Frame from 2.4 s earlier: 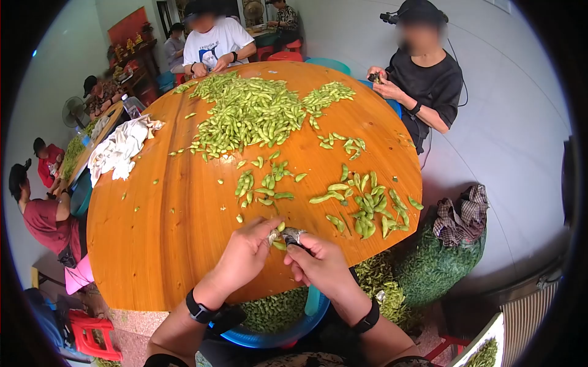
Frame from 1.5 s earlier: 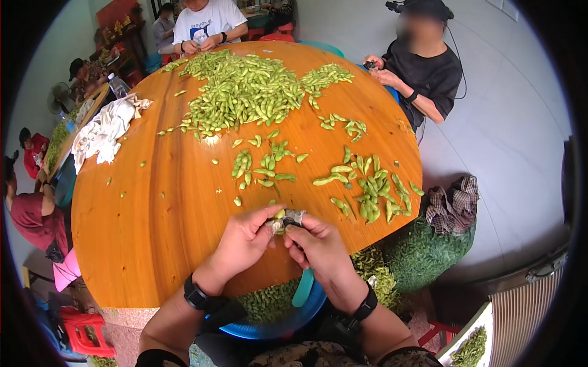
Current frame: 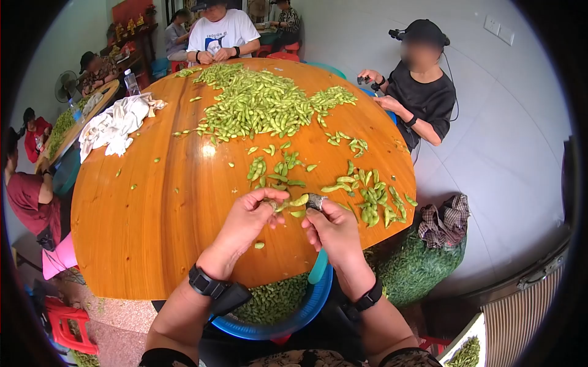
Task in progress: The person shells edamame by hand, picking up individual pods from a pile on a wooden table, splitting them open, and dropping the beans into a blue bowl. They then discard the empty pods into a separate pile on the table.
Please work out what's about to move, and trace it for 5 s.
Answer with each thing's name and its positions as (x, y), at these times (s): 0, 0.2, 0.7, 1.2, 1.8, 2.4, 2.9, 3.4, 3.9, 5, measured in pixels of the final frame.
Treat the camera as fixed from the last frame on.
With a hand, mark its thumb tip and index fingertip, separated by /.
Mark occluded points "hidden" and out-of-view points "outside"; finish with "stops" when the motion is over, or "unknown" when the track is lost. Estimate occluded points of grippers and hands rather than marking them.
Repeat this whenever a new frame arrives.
shelling tool with teal handle: (322, 240) (320, 250) (311, 224) (312, 223) (312, 237) (322, 250) (334, 236) (338, 234) (329, 235) (315, 235)
left hand: (273, 206)/(286, 198) (274, 204)/(281, 191) (280, 208)/(284, 200) (287, 212)/(292, 199) (282, 219)/(290, 203) (285, 214)/(293, 207) (265, 211)/(277, 202) (288, 220)/(294, 206) (287, 210)/(291, 197) (284, 220)/(294, 198)
right hand: (310, 210)/(304, 206) (305, 219)/(299, 218) (301, 223)/(295, 219) (299, 224)/(295, 224) (295, 222)/(289, 223) (300, 222)/(293, 221) (318, 206)/(311, 202) (320, 202)/(310, 194) (312, 206)/(304, 201) (298, 222)/(294, 226)

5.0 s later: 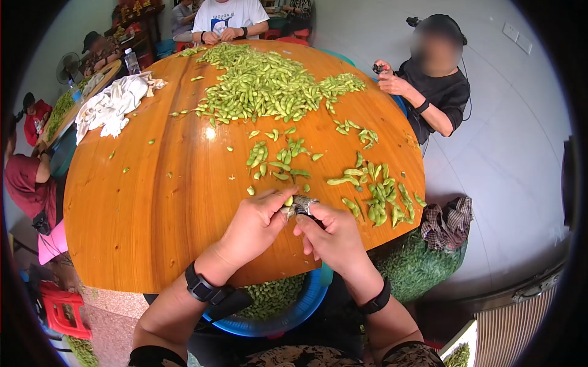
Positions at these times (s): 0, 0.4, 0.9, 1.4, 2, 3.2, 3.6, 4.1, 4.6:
shelling tool with teal handle: (318, 234) (317, 229) (334, 247) (339, 238) (345, 235) (319, 236) (315, 223) (319, 251) (316, 224)
edamame pod cluster: (289, 202) (291, 205) (296, 204) (304, 197) (307, 203) (296, 201) (294, 200) (291, 204) (295, 194)
left hand: (284, 215)/(298, 191) (284, 215)/(298, 193) (292, 208)/(303, 195) (293, 214)/(301, 195) (294, 216)/(302, 205) (287, 217)/(294, 205) (283, 214)/(291, 198) (281, 211)/(289, 197) (281, 217)/(291, 188)
right hand: (300, 219)/(295, 222) (299, 219)/(293, 219) (310, 216)/(303, 215) (321, 200)/(315, 199) (331, 196)/(323, 195) (302, 220)/(296, 215) (300, 218)/(295, 219) (302, 213)/(295, 212) (299, 216)/(293, 213)

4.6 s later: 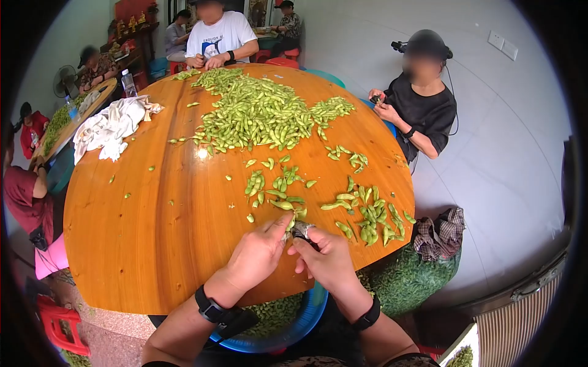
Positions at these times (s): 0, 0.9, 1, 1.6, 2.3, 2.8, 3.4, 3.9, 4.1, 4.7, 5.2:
shelling tool with teal handle: (312, 248) (310, 243) (309, 245) (336, 249) (375, 238) (331, 261) (322, 264) (317, 259) (340, 251) (359, 240) (326, 250)
edamame pod cluster: (292, 221) (292, 219) (291, 219) (309, 224) hidden hidden hidden hidden hidden hidden hidden
green edamame pod: hidden hidden hidden hidden hidden (306, 237) (299, 239) (295, 242) (320, 233) hidden hidden
left hand: (280, 242)/(289, 216) (285, 231)/(293, 216) (285, 230)/(291, 215) (273, 248)/(286, 235) (257, 203)/(256, 199) (299, 248)/(311, 228) (295, 244)/(301, 232) (290, 244)/(299, 232) (288, 250)/(294, 240) (274, 194)/(279, 189) (283, 225)/(292, 212)
right hand: (297, 242)/(291, 239) (302, 241)/(299, 235) (299, 242)/(297, 235) (326, 247)/(321, 237) (371, 240)/(366, 231) (316, 252)/(311, 256) (309, 247)/(306, 248) (306, 253)/(302, 250) (329, 246)/(324, 236) (352, 240)/(348, 231) (304, 228)/(303, 238)

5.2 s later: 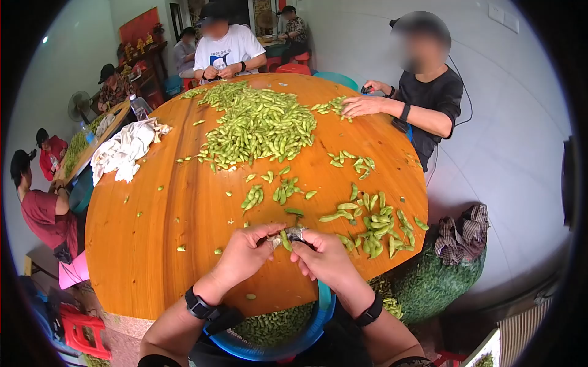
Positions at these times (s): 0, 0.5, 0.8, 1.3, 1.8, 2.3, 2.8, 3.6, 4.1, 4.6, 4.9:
shelling tool with teal handle: (317, 266) (312, 265) (311, 254) (311, 261) (311, 257) (312, 265) (316, 267) (366, 244) (328, 276) (320, 279) (316, 280)
green edamame pod: (285, 240) (284, 234) (287, 235) (286, 242) (288, 243) (287, 248) (296, 254) (356, 222) hidden hidden hidden
left hand: (275, 240)/(285, 227) (279, 239)/(285, 224) (285, 247)/(293, 229) (281, 252)/(292, 230) (285, 253)/(295, 233) (283, 251)/(288, 248) (292, 253)/(294, 248) (268, 235)/(280, 225) (284, 256)/(288, 249) (284, 255)/(290, 244) (285, 263)/(295, 250)
right hand: (294, 243)/(293, 253) (294, 245)/(290, 250) (296, 249)/(292, 253) (295, 259)/(291, 260) (298, 253)/(293, 248) (300, 264)/(303, 260) (301, 267)/(306, 264) (361, 245)/(362, 238) (310, 260)/(309, 269) (306, 264)/(301, 266) (304, 268)/(299, 273)

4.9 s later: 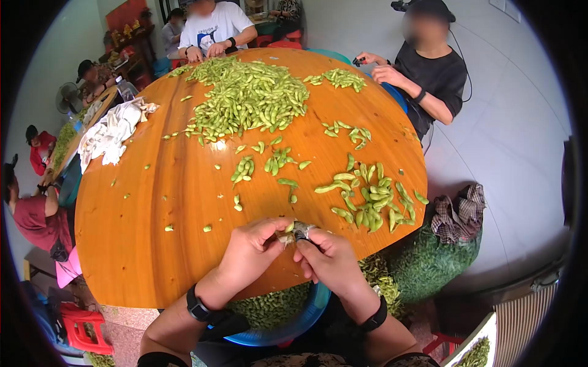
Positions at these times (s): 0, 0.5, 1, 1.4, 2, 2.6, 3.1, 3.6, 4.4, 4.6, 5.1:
shelling tool with teal handle: (313, 257) (312, 260) (321, 266) (307, 248) (374, 222) (376, 219) (377, 223) (378, 217) (316, 232) (312, 257) (300, 238)
green edamame pod: (289, 228) (286, 232) (288, 230) (277, 230) hidden hidden hidden hidden hidden hidden hidden
green edamame pod: hidden hidden hidden hidden hidden hidden hidden hidden (269, 205) (279, 214) (278, 219)
left hand: (280, 239)/(289, 223) (281, 242)/(281, 234) (282, 235)/(285, 228) (280, 234)/(282, 222) (175, 227)/(173, 220) (260, 217)/(263, 213) (243, 193)/(244, 184) (239, 168)/(238, 158) (265, 218)/(274, 200) (272, 228)/(279, 207) (273, 232)/(279, 215)
right hand: (300, 243)/(295, 249) (295, 249)/(292, 256) (303, 239)/(295, 238) (290, 244)/(283, 241) (367, 214)/(363, 211) (369, 212)/(363, 213) (369, 215)/(368, 219) (370, 214)/(369, 222) (301, 228)/(295, 228) (291, 228)/(285, 236) (288, 234)/(286, 245)

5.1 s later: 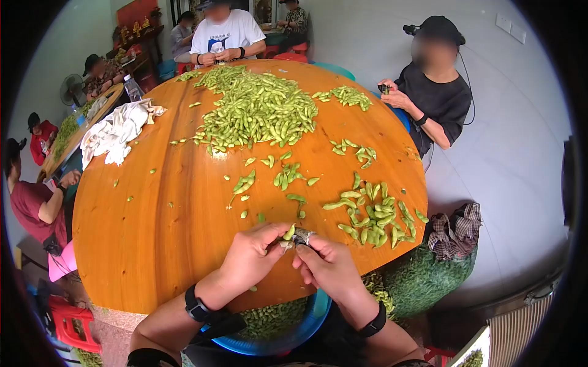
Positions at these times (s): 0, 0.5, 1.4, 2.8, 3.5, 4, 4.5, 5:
shelling tool with teal handle: (311, 252) (312, 273) (316, 264) (376, 239) (326, 263) (310, 266) (320, 263) (316, 251)
green edamame pod: (289, 233) (284, 230) (281, 221) hidden hidden hidden hidden hidden
left hand: (284, 246)/(290, 230) (281, 242)/(285, 232) (278, 223)/(287, 215) (256, 236)/(263, 227) (282, 234)/(289, 218) (280, 242)/(284, 225) (277, 230)/(286, 218) (279, 229)/(286, 209)
right hand: (299, 248)/(297, 258) (296, 240)/(290, 242) (295, 230)/(288, 232) (368, 223)/(365, 233) (306, 236)/(299, 242) (295, 239)/(290, 243) (298, 229)/(291, 230) (294, 223)/(287, 222)

